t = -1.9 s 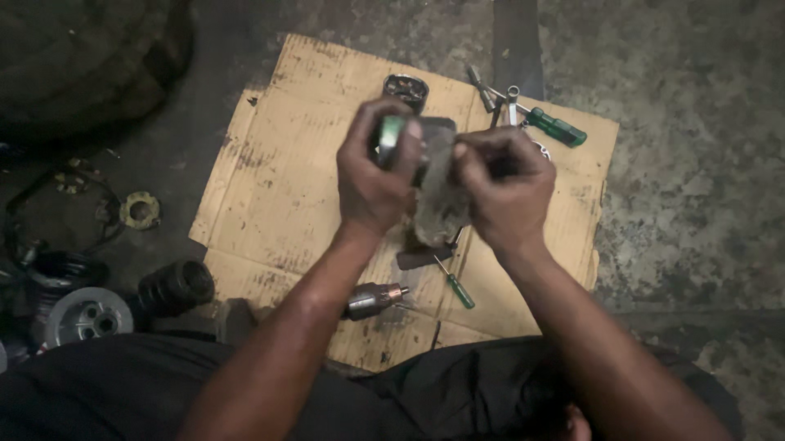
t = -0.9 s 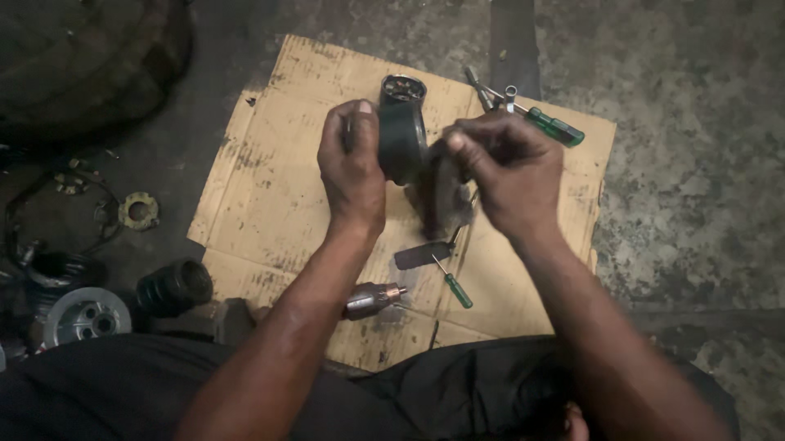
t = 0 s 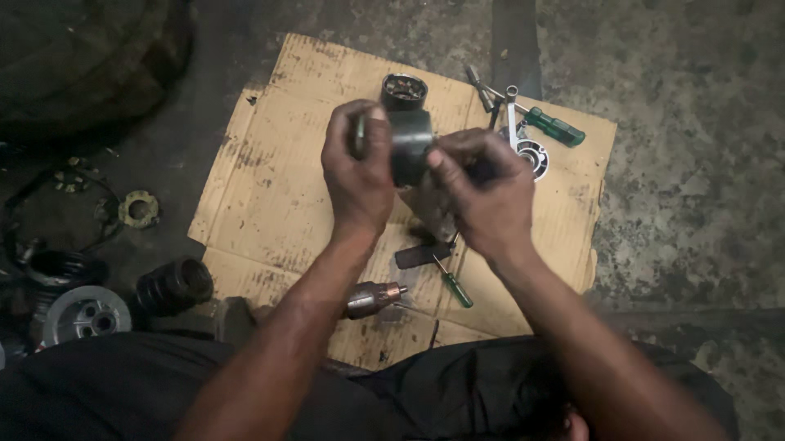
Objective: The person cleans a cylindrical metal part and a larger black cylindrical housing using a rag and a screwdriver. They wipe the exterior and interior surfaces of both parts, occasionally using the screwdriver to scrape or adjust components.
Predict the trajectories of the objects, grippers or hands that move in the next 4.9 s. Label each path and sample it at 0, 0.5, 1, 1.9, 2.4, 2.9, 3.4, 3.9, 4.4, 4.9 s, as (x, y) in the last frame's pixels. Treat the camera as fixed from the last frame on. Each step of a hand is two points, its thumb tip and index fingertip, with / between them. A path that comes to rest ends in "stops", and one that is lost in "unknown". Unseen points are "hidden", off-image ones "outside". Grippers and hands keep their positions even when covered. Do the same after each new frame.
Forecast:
black cylindrical metal housing: (399, 146) (415, 153) (401, 145) (402, 133) (394, 128) (424, 151) (420, 145) (401, 144) (414, 137) (405, 124)
dirty grey rag: (432, 206) (442, 209) (427, 210) (437, 200) (424, 201) (442, 209) (440, 208) (424, 208) (450, 196) (436, 192)
left hand: (377, 116)/(374, 109) (418, 134)/(408, 112) (381, 109)/(388, 113) (412, 135)/(390, 94) (406, 118)/(378, 88) (436, 155)/(408, 110) (435, 147)/(407, 106) (389, 121)/(390, 119) (436, 156)/(400, 97) (427, 152)/(394, 91)
right hand: (431, 156)/(439, 154) (459, 144)/(459, 146) (425, 163)/(439, 163) (446, 146)/(448, 140) (433, 157)/(437, 147) (471, 125)/(470, 128) (463, 135)/(467, 138) (432, 161)/(440, 155) (461, 132)/(462, 129) (457, 138)/(461, 136)

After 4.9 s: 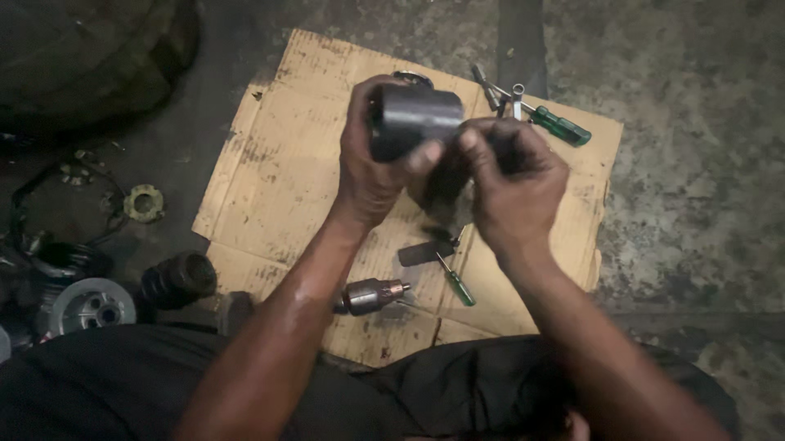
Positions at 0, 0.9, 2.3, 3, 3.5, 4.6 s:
black cylindrical metal housing: (415, 121) (422, 136) (395, 125) (416, 137) (400, 122) (425, 175)
dirty grey rag: (444, 190) (452, 200) (443, 188) (448, 193) (453, 183) (468, 150)
left hand: (436, 150)/(403, 88) (447, 159)/(412, 98) (405, 121)/(389, 92) (383, 110)/(419, 122) (366, 94)/(390, 109) (411, 128)/(433, 157)
right hand: (466, 136)/(470, 135) (474, 134)/(474, 136) (460, 158)/(450, 140) (445, 149)/(446, 138) (484, 122)/(486, 119) (472, 157)/(477, 150)

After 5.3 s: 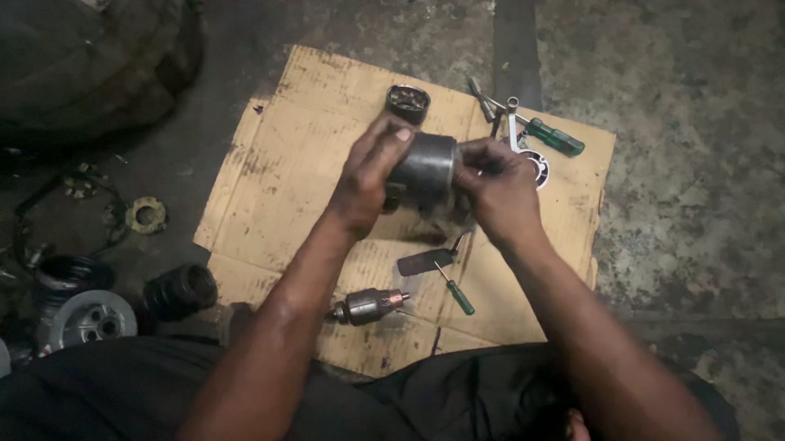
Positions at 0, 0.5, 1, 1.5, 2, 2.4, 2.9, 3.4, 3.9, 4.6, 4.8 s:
black cylindrical metal housing: (422, 172) (424, 168) (413, 180) (417, 165) (419, 191) (390, 138) (391, 140) (400, 149) (382, 147) (381, 146) (378, 139)
dirty grey rag: (454, 206) (448, 210) (450, 180) (457, 197) (449, 210) (448, 191) (446, 170) (436, 176) (473, 217) (465, 198) (463, 206)
left hand: (399, 135)/(416, 140) (415, 132)/(422, 143) (407, 132)/(438, 166) (402, 123)/(424, 158) (399, 158)/(419, 188) (361, 110)/(389, 128) (360, 121)/(380, 111) (369, 115)/(393, 140) (331, 114)/(386, 102) (353, 119)/(375, 115) (363, 118)/(376, 118)
right hand: (454, 167)/(453, 156) (464, 165)/(465, 148) (461, 168)/(467, 151) (459, 154)/(465, 136) (359, 152)/(360, 98) (437, 163)/(443, 128) (446, 195)/(459, 188) (445, 193)/(436, 147) (490, 162)/(486, 142) (487, 151)/(488, 131) (482, 147)/(484, 152)

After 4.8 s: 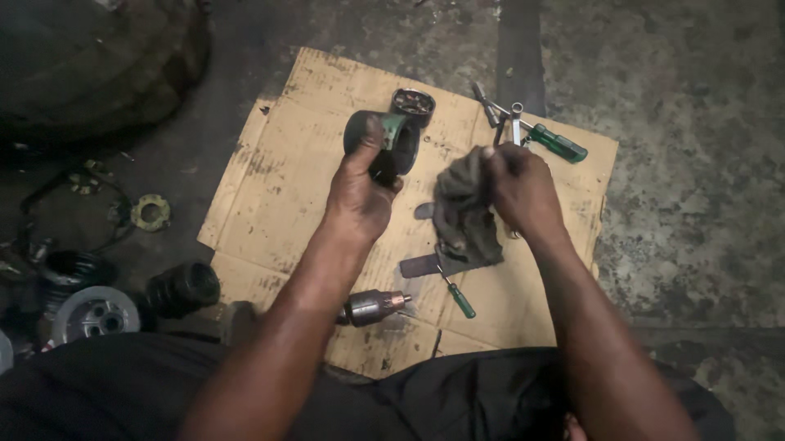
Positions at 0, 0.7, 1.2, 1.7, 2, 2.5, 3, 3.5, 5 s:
black cylindrical metal housing: (384, 143) (422, 176) (432, 159) (425, 161) (411, 176) (417, 176) (415, 168) (419, 179) (422, 167)
dirty grey rag: (466, 211) (457, 217) (446, 227) (440, 228) (463, 227) (454, 244) (451, 225) (471, 229) (434, 240)
left hand: (370, 122)/(383, 122) (435, 146)/(443, 150) (451, 156)/(422, 131) (438, 168)/(419, 129) (402, 127)/(416, 143) (411, 169)/(420, 143) (403, 156)/(416, 138) (414, 144)/(419, 148) (426, 157)/(432, 122)
right hand: (486, 153)/(489, 158) (462, 163)/(464, 150) (447, 176)/(449, 164) (441, 183)/(434, 174) (439, 173)/(447, 147) (422, 198)/(429, 169) (431, 181)/(423, 171) (446, 182)/(451, 160) (440, 183)/(440, 174)

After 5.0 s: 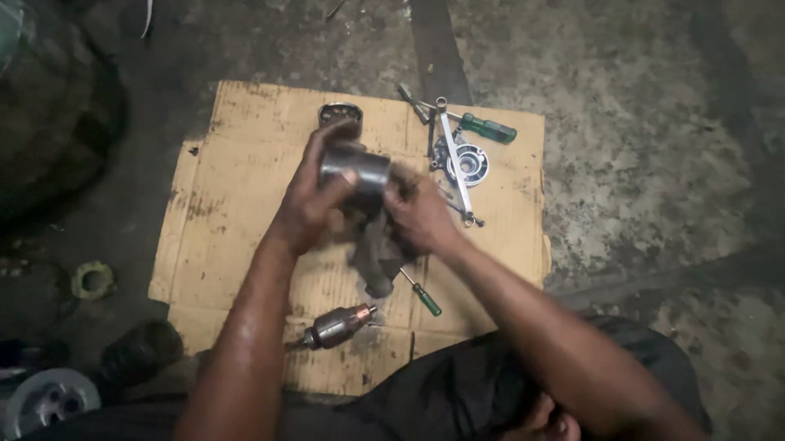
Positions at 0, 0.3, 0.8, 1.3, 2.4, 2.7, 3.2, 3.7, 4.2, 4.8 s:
black cylindrical metal housing: (355, 179) (359, 180) (329, 179) (328, 178) (308, 162) (304, 159) (302, 156) (319, 165) (310, 165) (324, 167)
dirty grey rag: (378, 249) (383, 240) (429, 252) (424, 199) (387, 170) stops
small green-handled screwdriver: (423, 295) (423, 295) (423, 295) (423, 295) hidden hidden (355, 166) (359, 188) (355, 187) (351, 187)
left hand: (354, 169)/(356, 133) (354, 159)/(357, 151) (325, 172)/(316, 141) (280, 149)/(308, 133) (231, 131)/(287, 117) (247, 136)/(292, 134) (254, 134)/(293, 131) (270, 127)/(307, 127) (266, 126)/(297, 128) (287, 130)/(316, 135)
right hand: (383, 188)/(383, 179) (390, 178)/(390, 158) (409, 184)/(392, 198) (454, 105)/(430, 118) (425, 287)/(436, 277) (492, 204)/(494, 174) (373, 182)/(366, 163) (382, 199)/(379, 173) (377, 202)/(367, 183) (369, 204)/(360, 186)

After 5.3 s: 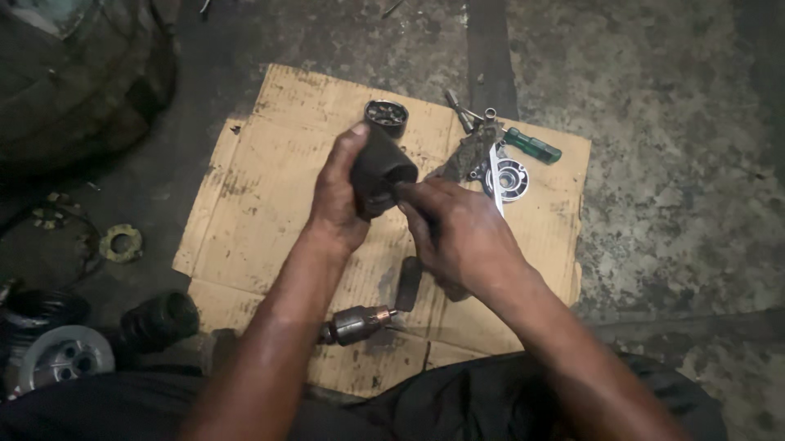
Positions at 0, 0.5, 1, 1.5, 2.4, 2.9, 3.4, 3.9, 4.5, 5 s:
black cylindrical metal housing: (381, 169) (377, 171) (384, 180) (371, 182) (385, 190) (345, 167) (350, 168) (373, 174) (352, 166) (351, 166)
dirty grey rag: (456, 172) (456, 172) (456, 172) (456, 172) (456, 172) (456, 172) (456, 172) (438, 215) (436, 207) (445, 203)
small green-handled screwdriver: (397, 191) (404, 199) hidden hidden hidden hidden (466, 215) (504, 162) (473, 220) (455, 254)
left hand: (356, 129)/(377, 135) (349, 129)/(371, 132) (352, 136)/(380, 148) (355, 145)/(368, 155) (365, 152)/(374, 159) (316, 133)/(336, 138) (313, 130)/(338, 146) (345, 136)/(361, 142) (317, 126)/(340, 140) (314, 127)/(336, 143)
right hand: (406, 211)/(401, 192) (414, 226)/(412, 203) (408, 215)/(411, 199) (397, 245)/(395, 224) (388, 224)/(388, 209) (446, 235)/(450, 214) (462, 227)/(456, 206) (488, 161)/(493, 130) (483, 241)/(489, 235) (462, 277)/(450, 248)

